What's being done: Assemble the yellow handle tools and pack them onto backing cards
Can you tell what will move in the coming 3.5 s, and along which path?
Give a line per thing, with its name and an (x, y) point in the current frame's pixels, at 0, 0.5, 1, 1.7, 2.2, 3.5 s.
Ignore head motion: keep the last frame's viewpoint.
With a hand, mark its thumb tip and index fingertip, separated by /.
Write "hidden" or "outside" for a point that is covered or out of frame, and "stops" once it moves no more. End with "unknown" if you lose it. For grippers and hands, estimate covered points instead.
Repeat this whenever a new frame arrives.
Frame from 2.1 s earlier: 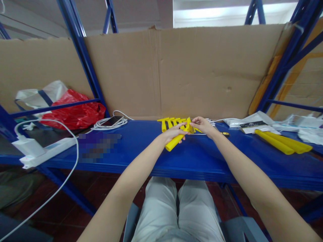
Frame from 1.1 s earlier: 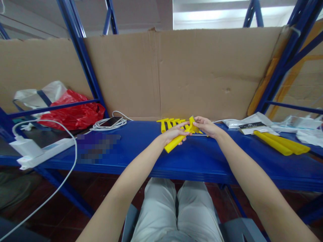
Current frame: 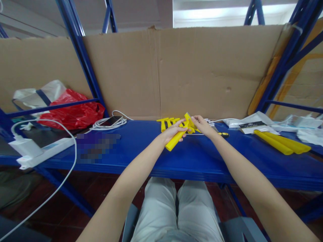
black and yellow screwdriver: (208, 134) (208, 134) (208, 134) (206, 125) (218, 121) (230, 115)
left hand: (188, 128)/(186, 118) (182, 126)/(178, 117) (181, 126)/(177, 117) (181, 126)/(176, 116) (181, 126)/(177, 117) (182, 128)/(180, 119)
right hand: (189, 117)/(190, 119) (208, 126)/(211, 126) (217, 139)/(216, 133) (218, 121)/(220, 119) (230, 108)/(235, 115) (249, 108)/(252, 112)

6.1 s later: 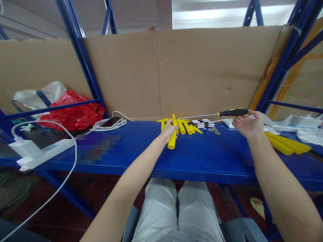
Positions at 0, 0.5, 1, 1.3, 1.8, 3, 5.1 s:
right hand: (247, 110)/(244, 113) (244, 109)/(244, 112) (244, 106)/(242, 111) (244, 103)/(244, 114) unknown

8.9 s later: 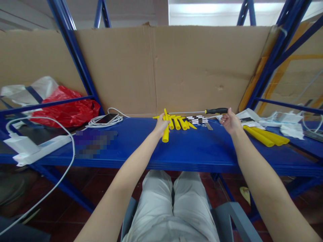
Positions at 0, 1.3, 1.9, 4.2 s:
black and yellow screwdriver: (205, 112) (204, 113) (207, 113) (192, 131)
right hand: (229, 103)/(229, 114) (226, 105)/(223, 114) (226, 106)/(223, 113) (204, 127)/(204, 127)

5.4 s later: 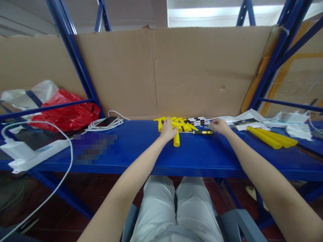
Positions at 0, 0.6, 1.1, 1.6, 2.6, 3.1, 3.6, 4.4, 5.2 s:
yellow T-shaped scraper tool: (176, 135) (176, 136) (176, 136) (176, 136) (177, 135) (177, 132) (157, 121) (179, 128) (190, 135)
black and white backing card: hidden (193, 120) (192, 118) (196, 108) (205, 108) (200, 110) (187, 119) (178, 123) (181, 119)
left hand: (175, 127)/(172, 117) (175, 128)/(177, 128) (175, 128)/(177, 129) (174, 126)/(176, 128) (178, 129)/(175, 136) (177, 125)/(176, 129) (162, 116)/(163, 118) (175, 119)/(177, 118) (171, 113)/(178, 118)

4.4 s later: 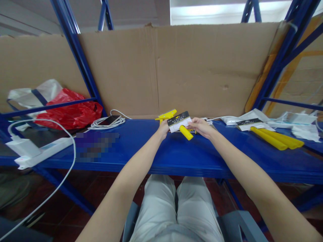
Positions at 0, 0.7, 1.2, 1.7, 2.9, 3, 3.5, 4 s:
yellow T-shaped scraper tool: (181, 127) (192, 134) (194, 133) (190, 135) (191, 135) (191, 134) (198, 133) (253, 127)
black and white backing card: (179, 122) (182, 118) (187, 116) (185, 118) (182, 117) (182, 118) (191, 115) (247, 112)
left hand: (176, 118)/(179, 117) (172, 112)/(179, 117) (172, 113)/(175, 114) (184, 122)/(185, 119) (182, 129)/(181, 118) (182, 129)/(181, 118) (178, 126)/(177, 117) (181, 126)/(181, 120)
right hand: (185, 123)/(191, 123) (188, 120)/(193, 121) (195, 118)/(198, 118) (192, 121)/(196, 120) (184, 129)/(184, 123) (185, 129)/(182, 124) (192, 127)/(187, 121) (244, 120)/(244, 115)

